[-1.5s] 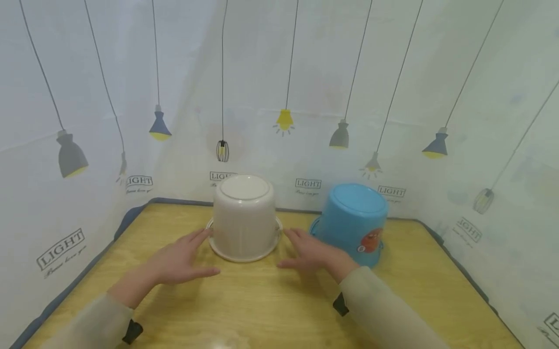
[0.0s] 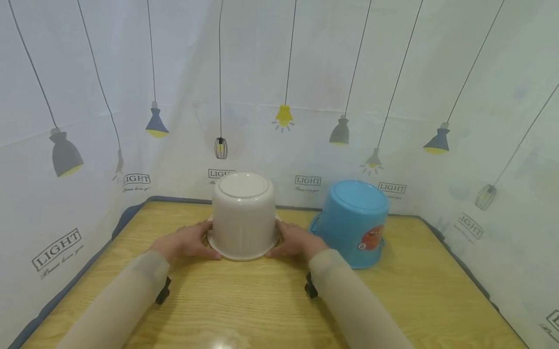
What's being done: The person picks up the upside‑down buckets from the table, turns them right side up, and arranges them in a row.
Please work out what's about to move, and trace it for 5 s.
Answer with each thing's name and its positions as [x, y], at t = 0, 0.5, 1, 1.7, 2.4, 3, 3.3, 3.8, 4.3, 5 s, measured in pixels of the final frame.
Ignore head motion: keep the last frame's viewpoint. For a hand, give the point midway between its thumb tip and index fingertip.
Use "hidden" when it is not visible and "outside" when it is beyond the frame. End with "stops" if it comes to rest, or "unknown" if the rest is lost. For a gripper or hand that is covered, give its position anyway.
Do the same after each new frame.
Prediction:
white plastic bucket: [244, 215] [242, 213] [240, 211] [240, 208] [241, 202] [242, 192] [241, 189] [242, 182] [242, 188] [239, 204]
left hand: [224, 235] [222, 231] [218, 230] [217, 226] [215, 222] [212, 220] [209, 215] [208, 205] [206, 200] [205, 200]
right hand: [269, 231] [267, 230] [266, 228] [270, 227] [272, 221] [276, 223] [276, 222] [281, 215] [282, 211] [282, 209]

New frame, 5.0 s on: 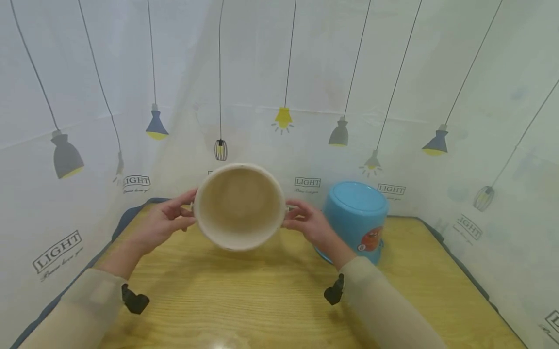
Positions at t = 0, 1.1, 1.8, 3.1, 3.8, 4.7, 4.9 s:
left hand: [205, 202] [205, 191] [209, 186] [205, 191] [211, 228] [282, 265] [298, 265]
right hand: [282, 211] [285, 195] [285, 185] [283, 188] [292, 223] [325, 256] [339, 258]

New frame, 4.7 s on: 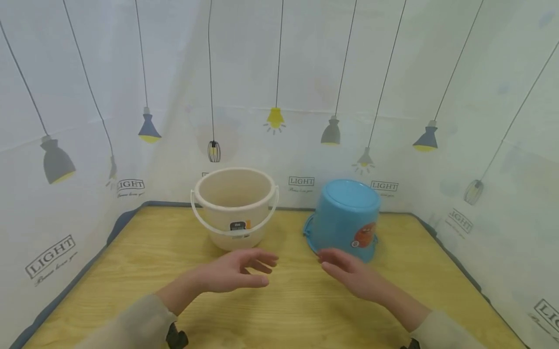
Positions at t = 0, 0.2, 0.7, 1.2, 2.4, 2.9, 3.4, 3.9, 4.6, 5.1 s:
blue plastic bucket: [344, 220] [344, 220] [344, 220] [344, 220] [344, 222] [343, 217] [342, 209] [342, 196] [341, 196] [343, 202]
left hand: [275, 264] [292, 263] [310, 249] [312, 239] [313, 237] [312, 231] [312, 224] [308, 214] [306, 207] [307, 204]
right hand: [318, 254] [332, 256] [367, 254] [371, 247] [362, 244] [364, 241] [367, 234] [371, 224] [376, 217] [379, 211]

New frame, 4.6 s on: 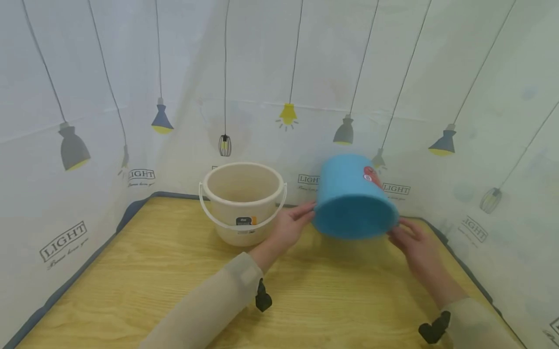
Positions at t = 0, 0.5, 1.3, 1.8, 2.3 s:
blue plastic bucket: [354, 198] [355, 204] [358, 213] stops
left hand: [316, 206] [316, 203] [316, 204] [318, 201] [317, 195]
right hand: [386, 220] [390, 215] [394, 215] [396, 212] [397, 202]

